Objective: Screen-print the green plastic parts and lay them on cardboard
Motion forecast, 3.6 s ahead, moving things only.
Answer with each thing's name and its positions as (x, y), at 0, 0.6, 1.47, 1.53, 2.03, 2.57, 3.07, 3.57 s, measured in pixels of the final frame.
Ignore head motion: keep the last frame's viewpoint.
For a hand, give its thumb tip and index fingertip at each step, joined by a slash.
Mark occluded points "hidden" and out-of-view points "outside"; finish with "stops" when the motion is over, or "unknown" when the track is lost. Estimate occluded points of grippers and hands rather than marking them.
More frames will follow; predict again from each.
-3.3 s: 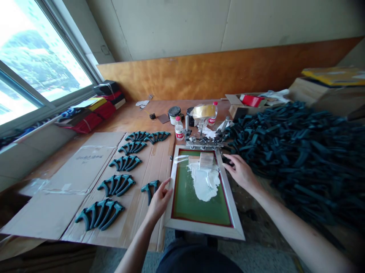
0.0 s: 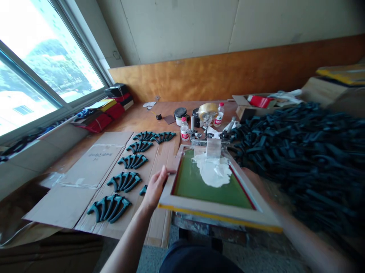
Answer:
screen-printing frame with green mesh: (210, 182) (205, 188) (216, 163) (218, 151) (225, 132) (225, 132) (225, 132) (209, 181)
ink-covered squeegee: (214, 148) (213, 195) (213, 137) stops
green plastic handle: hidden hidden hidden (213, 186) (191, 194) (141, 199) stops
green plastic handle: hidden hidden hidden hidden hidden (241, 163) (218, 186) hidden
left hand: (168, 169)/(176, 171) (177, 190)/(176, 183) (164, 152)/(175, 156) (162, 141)/(175, 145) (195, 194)/(200, 198) (145, 196)/(148, 205) (162, 156)/(165, 161) (169, 169)/(175, 170)
right hand: (232, 171)/(229, 168) (218, 193)/(217, 197) (232, 152)/(233, 152) (229, 162)/(232, 165) (202, 195)/(201, 197) (249, 165)/(242, 162) (225, 185)/(217, 180) unknown

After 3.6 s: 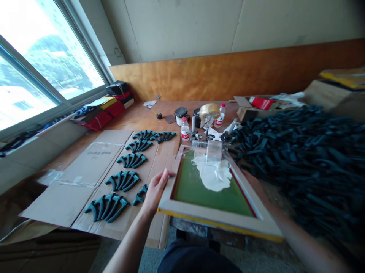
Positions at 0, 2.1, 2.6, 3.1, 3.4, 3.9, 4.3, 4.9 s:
screen-printing frame with green mesh: (210, 184) (227, 136) (227, 136) (227, 136) (227, 136) (227, 136) (227, 136) (207, 190)
green plastic handle: (160, 188) (160, 188) (160, 188) (160, 187) (161, 185) (170, 145) stops
green plastic handle: (153, 191) (153, 191) (153, 191) (154, 189) (153, 187) (165, 145) (165, 146) (164, 148)
green plastic handle: (147, 194) (147, 194) (147, 194) (147, 193) (146, 189) (160, 145) (160, 146) (160, 148)
green plastic handle: (139, 199) (139, 199) (139, 199) (140, 200) (138, 196) (154, 146) (154, 148) (155, 150)
green plastic handle: hidden (185, 200) (136, 210) (135, 209) (133, 206) (151, 151) stops
green plastic handle: hidden hidden hidden (247, 171) (212, 189) (211, 188) (208, 186) hidden
left hand: (168, 170)/(174, 171) (185, 197)/(190, 202) (139, 205)/(142, 214) (161, 196)/(152, 193) (158, 195)/(151, 191) (168, 153)/(165, 149) (169, 141)/(167, 138) (177, 177)/(176, 171)

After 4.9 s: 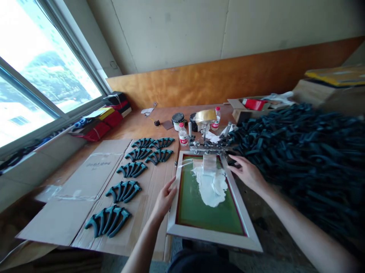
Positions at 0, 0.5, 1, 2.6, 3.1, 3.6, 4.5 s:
screen-printing frame with green mesh: (208, 195) (206, 195) (207, 195) (215, 139) (215, 139) (211, 190) (207, 195)
ink-covered squeegee: (209, 163) (217, 177) (212, 191) hidden hidden (211, 157) (214, 202)
right hand: (229, 167)/(228, 158) (218, 179)/(217, 178) (218, 197)/(214, 198) (317, 191)/(311, 189) (237, 190)/(229, 187) unknown

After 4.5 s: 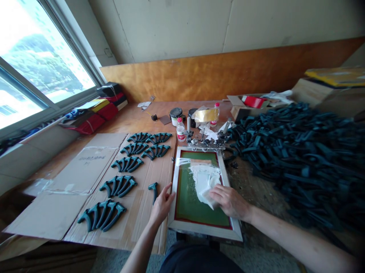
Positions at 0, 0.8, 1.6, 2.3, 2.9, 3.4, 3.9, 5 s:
screen-printing frame with green mesh: (202, 190) (214, 137) (201, 138) (206, 188) (202, 191) (207, 175) (216, 148) (219, 134)
ink-covered squeegee: (210, 197) hidden hidden (207, 154) (210, 197) (211, 183) (208, 135) hidden
green plastic handle: hidden (210, 187) (148, 192) (149, 195) stops
green plastic handle: hidden hidden hidden hidden hidden hidden (210, 188) (140, 199)
left hand: (173, 192)/(172, 184) (166, 145)/(173, 146) (156, 190)/(154, 195) (168, 177)/(171, 174) (174, 191)/(172, 184) unknown
right hand: (213, 194)/(209, 195) (216, 186)/(219, 188) (302, 187)/(288, 180) (231, 172)/(226, 168) (216, 192)/(214, 195) (210, 186)/(207, 183) (222, 174)/(226, 175) (268, 161)/(262, 161)

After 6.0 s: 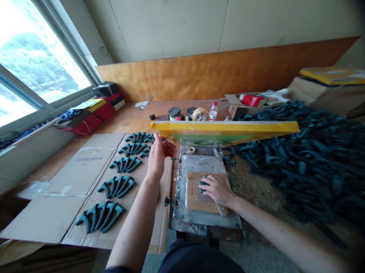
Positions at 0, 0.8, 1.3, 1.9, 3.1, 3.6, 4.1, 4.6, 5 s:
screen-printing frame with green mesh: (218, 133) (202, 188) (203, 189) (217, 141) (223, 132) (223, 132) (207, 179) (202, 188) (202, 188)
ink-covered squeegee: hidden (207, 192) (213, 196) (209, 129) (209, 129) (209, 129) (209, 129) (210, 173) (214, 193)
green plastic handle: (205, 187) hidden hidden (210, 186) (135, 214) (138, 214) stops
left hand: (155, 135)/(170, 140) (174, 189)/(172, 182) (174, 189)/(172, 182) (160, 141)/(170, 142) (138, 207)/(146, 215) (150, 175)/(154, 181) (162, 169)/(170, 170) (174, 191)/(173, 185) (174, 191)/(173, 186)
right hand: (204, 193)/(199, 188) (213, 190)/(210, 193) (211, 194)/(209, 195) (217, 176)/(222, 175) (258, 163)/(254, 162) (224, 181)/(212, 177) (229, 168)/(224, 165) (212, 174)/(210, 174) (215, 193)/(211, 197)

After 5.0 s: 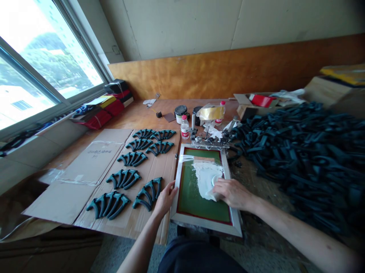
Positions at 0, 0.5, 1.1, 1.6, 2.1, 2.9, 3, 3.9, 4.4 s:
screen-printing frame with green mesh: (205, 187) (206, 188) (228, 133) (228, 133) (228, 133) (228, 133) (228, 133) (224, 141) (206, 187)
ink-covered squeegee: (217, 190) (212, 168) hidden hidden hidden hidden hidden (214, 128) (211, 165)
green plastic handle: (159, 186) (159, 186) (159, 186) (159, 186) (159, 186) (167, 175) (167, 168) (167, 165) (166, 164)
green plastic handle: (153, 189) (153, 189) (153, 189) (153, 189) (153, 189) (160, 175) (161, 168) (161, 165) (160, 164)
green plastic handle: (147, 194) (147, 194) (147, 194) (147, 194) (147, 194) (152, 176) (154, 167) (155, 165) (155, 164)
green plastic handle: (141, 202) (141, 202) (141, 202) (141, 202) (141, 202) (143, 180) (145, 169) (149, 166) (150, 165)
green plastic handle: hidden hidden (212, 183) (145, 208) (138, 210) (137, 184) (141, 174) (144, 167) (144, 167)
left hand: (177, 187)/(177, 182) (177, 186)/(175, 181) (178, 150)/(183, 151) (151, 202)/(155, 207) (144, 206)/(142, 211) (164, 186)/(158, 179) (165, 179)/(160, 171) (163, 137)/(176, 146) (178, 184)/(175, 176)
right hand: (218, 192)/(214, 196) (211, 174)/(205, 165) (217, 183)/(219, 186) (242, 173)/(243, 181) unknown

